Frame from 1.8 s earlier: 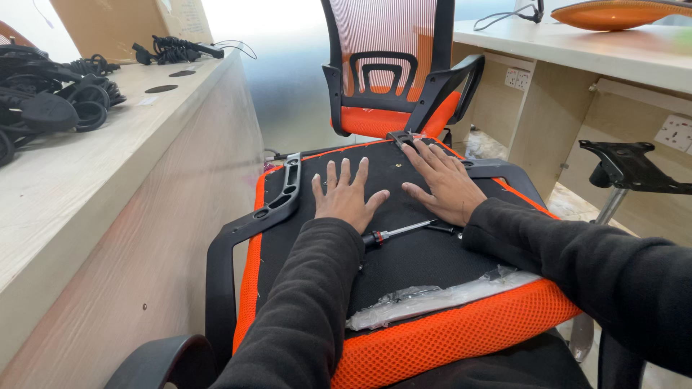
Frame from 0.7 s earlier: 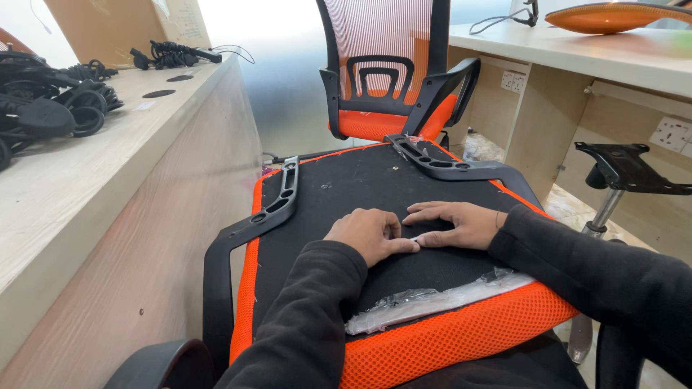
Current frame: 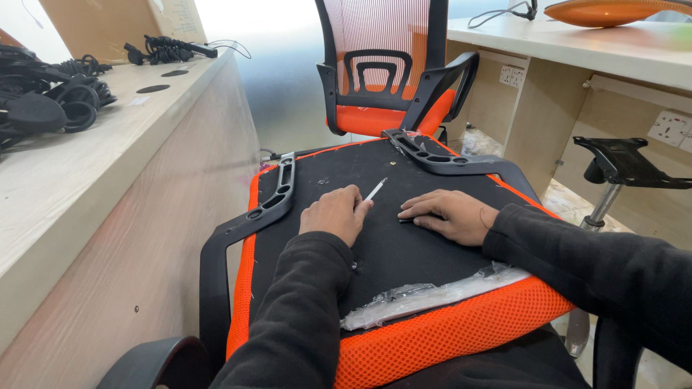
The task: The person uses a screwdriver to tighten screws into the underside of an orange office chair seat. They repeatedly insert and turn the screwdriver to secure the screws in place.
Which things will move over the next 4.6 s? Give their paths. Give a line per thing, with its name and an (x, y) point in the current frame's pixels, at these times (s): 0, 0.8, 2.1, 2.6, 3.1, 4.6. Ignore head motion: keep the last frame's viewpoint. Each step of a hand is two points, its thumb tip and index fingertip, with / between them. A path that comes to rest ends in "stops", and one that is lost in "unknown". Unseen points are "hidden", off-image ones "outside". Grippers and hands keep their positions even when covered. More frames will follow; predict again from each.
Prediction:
red and black screwdriver: (364, 202) (373, 212) (486, 164) (471, 166) (464, 168) (462, 168)
left hand: (371, 201)/(356, 209) (378, 160)/(370, 163) (413, 209)/(411, 194) (451, 207)/(456, 210) (472, 229)/(461, 220) (470, 231)/(457, 215)
right hand: (420, 224)/(403, 217) (424, 204)/(414, 190) (493, 128)/(483, 146) (471, 135)/(466, 147) (472, 146)/(461, 144) (462, 193)/(458, 186)

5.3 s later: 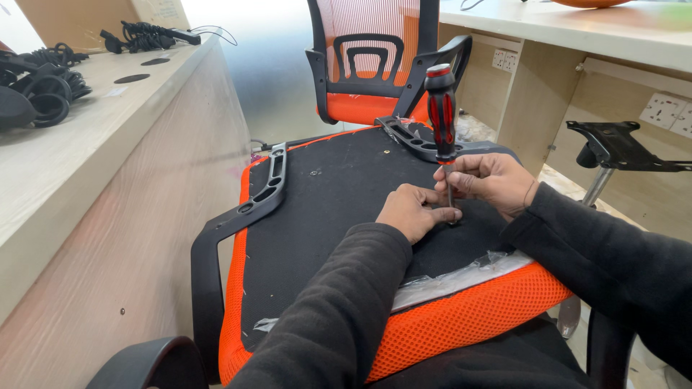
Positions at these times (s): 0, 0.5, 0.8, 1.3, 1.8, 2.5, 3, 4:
red and black screwdriver: (446, 151) (452, 147) (456, 147) (455, 146) (458, 146) (461, 145) (453, 145) (456, 141)

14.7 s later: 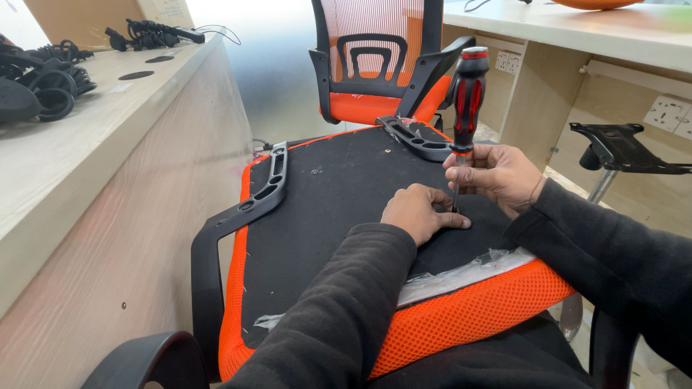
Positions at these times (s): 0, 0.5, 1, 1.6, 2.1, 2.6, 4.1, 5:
red and black screwdriver: (463, 139) (456, 139) (461, 138) (464, 136) (464, 136) (465, 134) (396, 209) (396, 208)
left hand: (469, 226)/(450, 207) (470, 226)/(452, 213) (471, 226)/(453, 215) (470, 226)/(452, 215) (468, 224)/(453, 214) (474, 214)/(447, 206) (434, 186)/(416, 196) (428, 188)/(415, 194)
right hand: (456, 173)/(452, 165) (453, 173)/(450, 166) (456, 168)/(452, 166) (457, 170)/(452, 164) (457, 167)/(451, 165) (463, 162)/(453, 161) (449, 217)/(447, 212) (444, 217)/(446, 201)

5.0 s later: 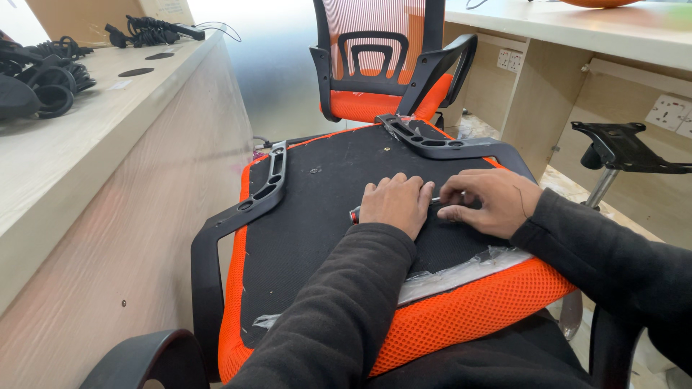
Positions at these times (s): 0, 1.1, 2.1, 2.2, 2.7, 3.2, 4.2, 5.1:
right hand: (446, 216)/(448, 200) (452, 221)/(440, 226) (447, 217)/(438, 204) (449, 217)/(456, 210) (447, 222)/(436, 207) (450, 222)/(443, 228) (452, 218)/(445, 220) (446, 217)/(451, 210)

